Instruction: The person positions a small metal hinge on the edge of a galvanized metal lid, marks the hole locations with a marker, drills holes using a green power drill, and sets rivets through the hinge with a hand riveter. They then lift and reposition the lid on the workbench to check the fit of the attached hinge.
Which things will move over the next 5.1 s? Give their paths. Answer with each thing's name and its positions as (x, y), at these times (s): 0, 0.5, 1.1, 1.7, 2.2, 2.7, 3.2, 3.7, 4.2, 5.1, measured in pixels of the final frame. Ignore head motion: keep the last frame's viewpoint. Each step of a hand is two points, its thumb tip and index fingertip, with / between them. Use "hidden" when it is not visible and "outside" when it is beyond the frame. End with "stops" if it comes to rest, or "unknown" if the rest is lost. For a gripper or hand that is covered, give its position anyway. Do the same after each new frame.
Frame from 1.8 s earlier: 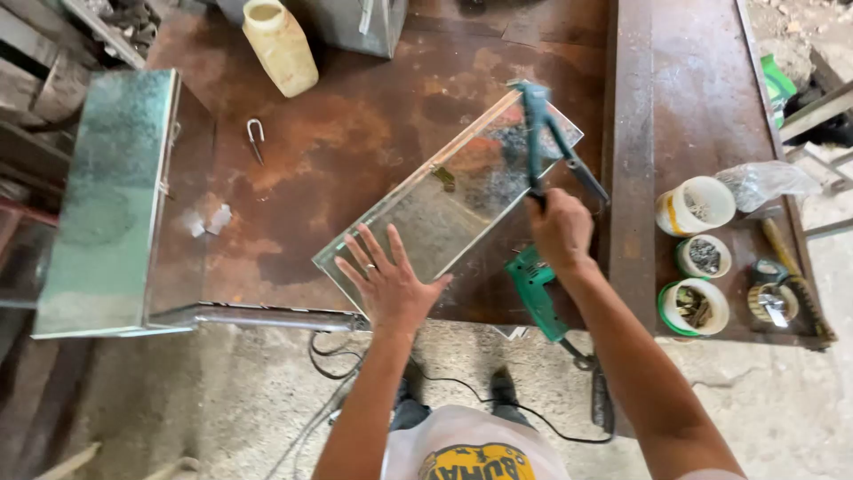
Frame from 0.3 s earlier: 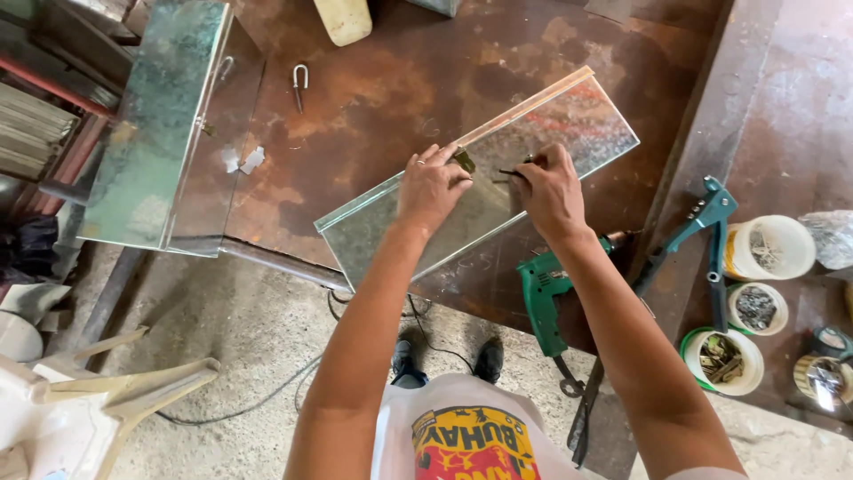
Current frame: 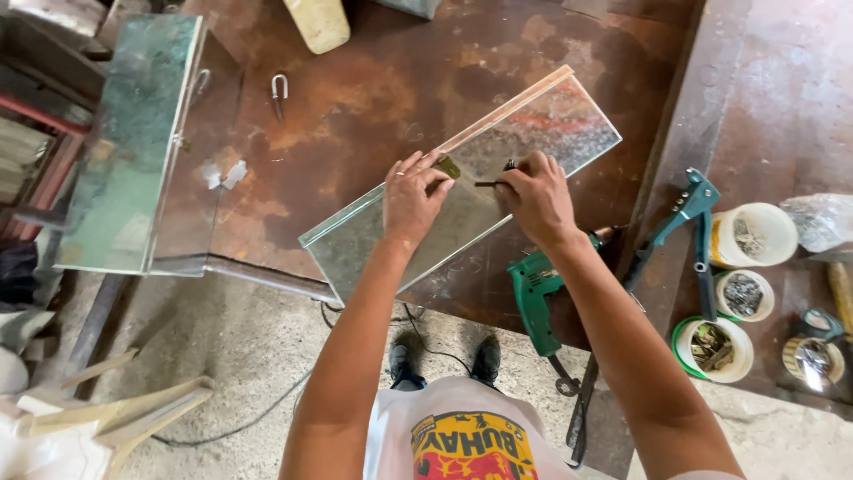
green power drill: (538, 287) (538, 287) (537, 293) (434, 295) (352, 376) (384, 408) (424, 397) (411, 435) (423, 357) (434, 298)
black T-shaped chuck key: (498, 180) (655, 230) (675, 255) (432, 269) (313, 323) (334, 349) (409, 381) hidden hidden hidden
left hand: (452, 184)/(449, 180) (553, 237)/(549, 233) (584, 272)/(573, 223) (335, 283)/(397, 230) (269, 374)/(328, 319) (301, 395)/(361, 363) (403, 372)/(424, 336) (421, 455)/(422, 414) (410, 304)/(420, 318) (420, 202)/(431, 227)
right hand: (498, 190)/(500, 180) (671, 223)/(674, 220) (683, 266)/(688, 251) (431, 276)/(432, 254) (316, 326)/(311, 305) (337, 356)/(315, 275) (406, 428)/(440, 374) outside/(447, 445) (399, 349)/(425, 333) (416, 199)/(419, 227)

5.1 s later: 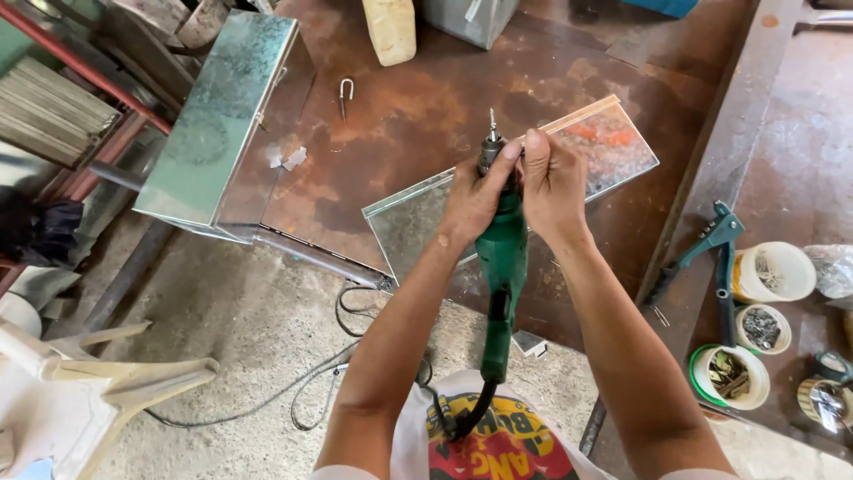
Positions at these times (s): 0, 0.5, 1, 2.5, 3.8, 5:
galvanized metal box with lid: (512, 189) (512, 189) (512, 189) (512, 189) (512, 189) (486, 192)
green power drill: (501, 251) (500, 287) (506, 305) (479, 308) (593, 247) (625, 246)
black T-shaped chuck key: hidden (546, 190) (516, 218) hidden hidden hidden
left hand: (522, 149)/(518, 178) (478, 194)/(516, 209) (469, 189)/(524, 229) (544, 253)/(535, 253) (534, 210)/(509, 134) (488, 213)/(479, 172)
right hand: (531, 135)/(515, 171) (566, 187)/(558, 221) (521, 221)/(527, 234) (512, 320)/(557, 280) (633, 262)/(600, 254) (658, 247)/(627, 250)

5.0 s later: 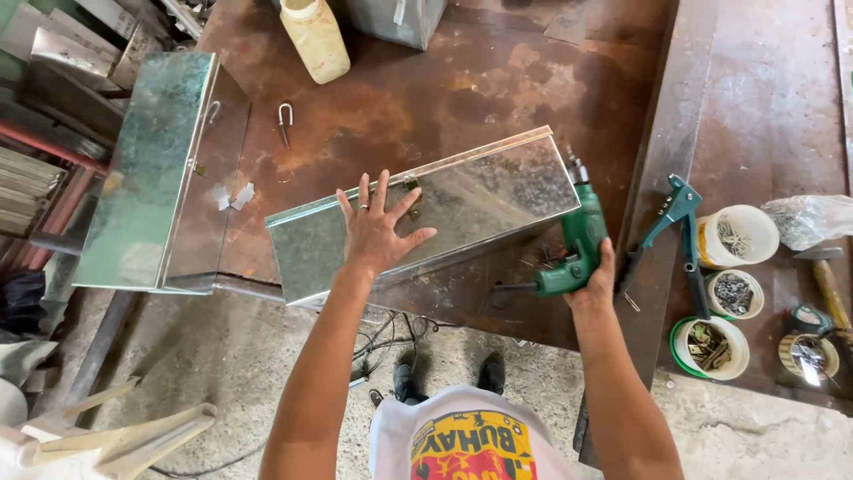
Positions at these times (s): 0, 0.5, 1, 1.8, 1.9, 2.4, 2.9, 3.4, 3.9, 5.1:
green power drill: (581, 240) (563, 254) stops
small brass staple plate: (413, 213) (413, 213) (395, 217) (404, 203) (406, 202) (404, 206) hidden hidden hidden hidden
left hand: (433, 234)/(418, 193) (421, 221)/(406, 185) (407, 195)/(428, 198) (413, 202)/(429, 193) (413, 201)/(429, 193) (412, 211)/(422, 188) (416, 214)/(417, 191) (428, 268)/(399, 188) (427, 266)/(407, 193) (429, 267)/(396, 189)
right hand: (613, 236)/(585, 242) (565, 261)/(572, 290) (419, 224)/(419, 216) (419, 207)/(426, 200) (418, 206)/(428, 199) (420, 208)/(426, 191) (423, 212)/(427, 187) (420, 219)/(417, 195) (424, 217)/(417, 195) (420, 206)/(416, 176)

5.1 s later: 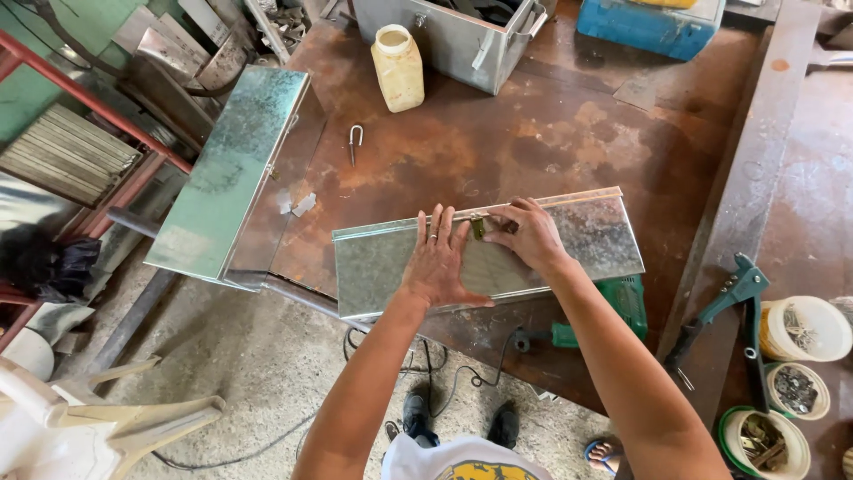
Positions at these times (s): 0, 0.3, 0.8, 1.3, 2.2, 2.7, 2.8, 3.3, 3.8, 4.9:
green power drill: (620, 311) (620, 311) (620, 311) (620, 311) (620, 311) (620, 311) (620, 311) (620, 311) (620, 311) (667, 305)
left hand: (483, 305)/(464, 221) (482, 303)/(470, 221) (484, 303)/(466, 217) (484, 305)/(463, 219) (483, 302)/(465, 221) (485, 305)/(467, 225) (485, 304)/(468, 226) (483, 303)/(470, 230) (482, 303)/(479, 236) (483, 302)/(476, 237)
right hand: (484, 242)/(486, 212) (484, 243)/(486, 215) (488, 246)/(482, 213) (480, 243)/(495, 231) (479, 233)/(494, 232) (514, 204)/(521, 200) (503, 230)/(510, 223) (488, 235)/(502, 235) (486, 236)/(503, 237) (648, 314)/(680, 324)

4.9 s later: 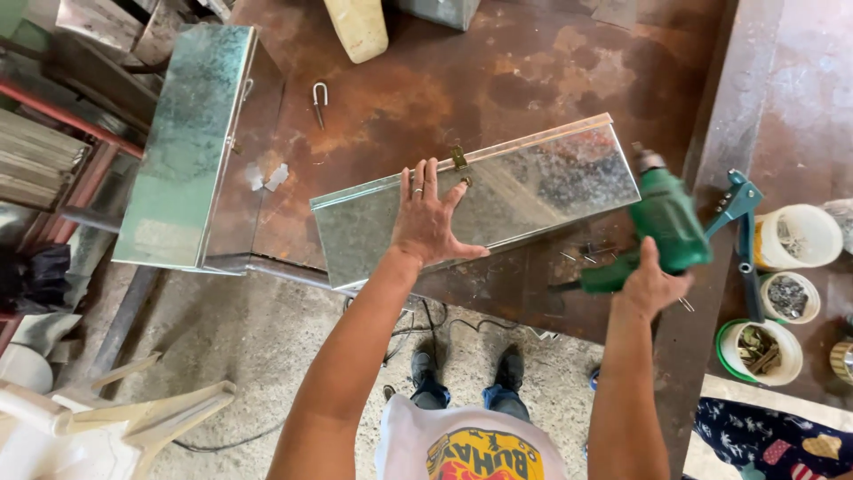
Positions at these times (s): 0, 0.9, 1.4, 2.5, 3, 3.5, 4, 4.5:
green power drill: (664, 229) (536, 126) (507, 115) (476, 110) (474, 116) (458, 123) (453, 121) (444, 120)
small brass staple plate: (465, 180) (466, 184) (464, 182) (461, 182) (449, 183) stops
left hand: (478, 253)/(462, 186) (485, 256)/(460, 185) (484, 256)/(460, 185) (483, 257)/(460, 186) (485, 254)/(442, 188) (488, 251)/(445, 182) (488, 254)/(444, 190) (488, 254)/(446, 190)
right hand: (645, 241)/(677, 247) (554, 146)/(597, 112) (534, 140)/(573, 103) (511, 149)/(552, 120) (517, 139)/(565, 105) (512, 146)/(558, 116) (508, 145)/(554, 109) (507, 156)/(546, 108)

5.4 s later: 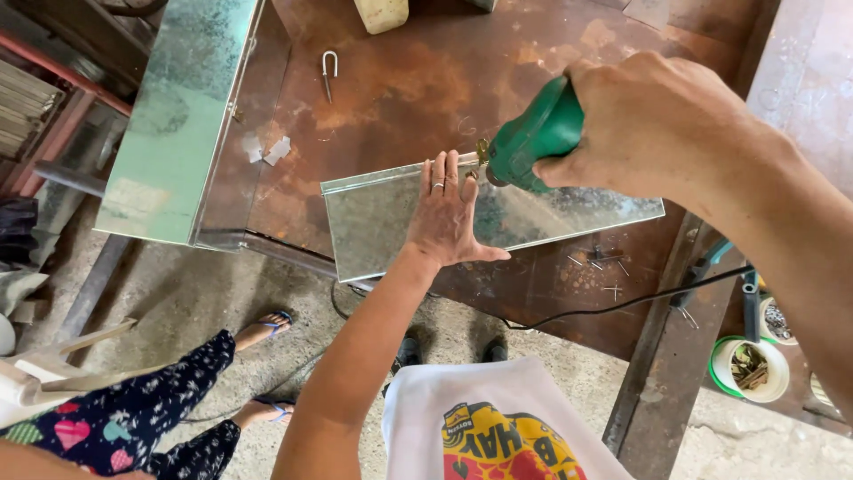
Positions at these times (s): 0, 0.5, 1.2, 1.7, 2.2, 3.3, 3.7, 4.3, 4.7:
green power drill: (544, 133) (546, 130) (532, 132) (556, 125) (524, 136) (554, 121) (535, 123) (538, 122) (537, 129)
left hand: (505, 255)/(464, 182) (507, 257)/(467, 179) (504, 254)/(464, 178) (504, 253)/(466, 179) (504, 254)/(468, 179) (493, 98)/(505, 137) (485, 100)/(492, 144) (483, 108)/(487, 150) (472, 168)/(472, 149)
right hand: (560, 169)/(603, 112) (562, 171)/(605, 115) (550, 168)/(581, 111) (571, 161)/(613, 135) (547, 171)/(576, 129) (566, 154)/(632, 124) (543, 152)/(586, 111) (547, 151)/(596, 113) (557, 161)/(594, 121)

